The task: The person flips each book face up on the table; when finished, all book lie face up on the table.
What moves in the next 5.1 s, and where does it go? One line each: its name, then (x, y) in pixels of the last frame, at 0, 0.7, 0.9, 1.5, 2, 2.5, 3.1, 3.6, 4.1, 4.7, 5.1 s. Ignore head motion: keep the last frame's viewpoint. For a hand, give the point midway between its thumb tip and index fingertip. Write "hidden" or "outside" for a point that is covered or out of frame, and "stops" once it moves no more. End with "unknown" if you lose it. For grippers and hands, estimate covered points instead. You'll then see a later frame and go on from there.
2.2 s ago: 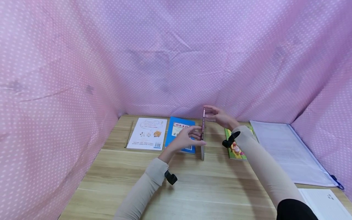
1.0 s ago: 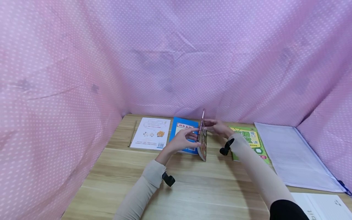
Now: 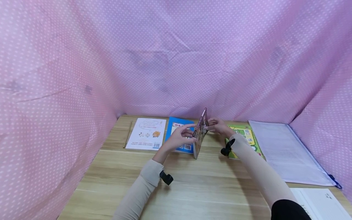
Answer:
maroon illustrated book: (201, 133) (196, 134) (195, 134) (198, 136) (203, 139) (207, 141) (210, 141) stops
left hand: (195, 133) (187, 132) (187, 133) (187, 136) (191, 141) (194, 146) (197, 149) (197, 150) stops
right hand: (206, 126) (202, 128) (202, 128) (206, 128) (211, 129) (213, 129) (215, 129) stops

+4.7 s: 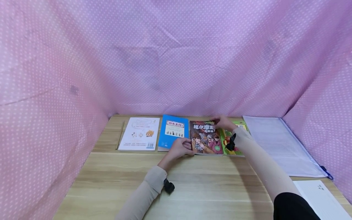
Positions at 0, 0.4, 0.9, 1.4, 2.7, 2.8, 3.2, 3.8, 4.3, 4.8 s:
left hand: (193, 149) (194, 149) (193, 149) (185, 144) (160, 146) (160, 146) (159, 146) (160, 145) (161, 148) (160, 151)
right hand: (211, 124) (211, 124) (211, 125) (211, 124) (190, 122) (190, 123) (187, 124) (186, 123) (185, 124) (184, 126)

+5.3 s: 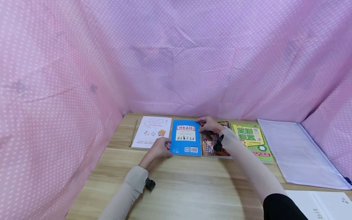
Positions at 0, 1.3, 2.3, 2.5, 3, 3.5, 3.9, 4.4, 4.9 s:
right hand: (196, 126) (197, 126) (200, 123) (200, 123) (200, 122) stops

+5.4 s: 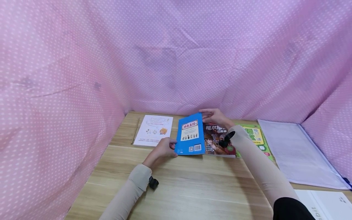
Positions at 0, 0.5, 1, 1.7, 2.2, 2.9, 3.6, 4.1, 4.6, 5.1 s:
left hand: (176, 150) (176, 150) (176, 150) (179, 151) (180, 151) (182, 151) (187, 152) (188, 148) (192, 139) (189, 137)
right hand: (200, 116) (199, 115) (198, 114) (195, 111) (195, 111) (198, 111) (197, 109) (195, 109) (194, 109) (191, 108)

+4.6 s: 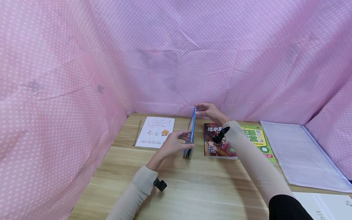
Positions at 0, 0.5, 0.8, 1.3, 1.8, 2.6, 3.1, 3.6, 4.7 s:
left hand: (193, 140) (190, 138) (187, 138) (184, 138) (183, 137) (184, 138) (182, 138) (179, 138) (171, 143)
right hand: (195, 110) (193, 110) (191, 110) (189, 116) (190, 117) (194, 118) (193, 122) (195, 126) (197, 130)

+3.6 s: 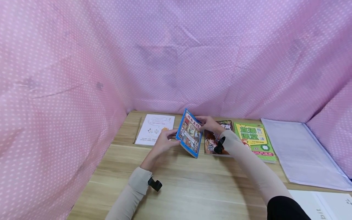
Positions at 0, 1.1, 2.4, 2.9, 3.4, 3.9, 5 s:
left hand: (179, 137) (171, 141) (168, 146) (169, 145) (170, 145) stops

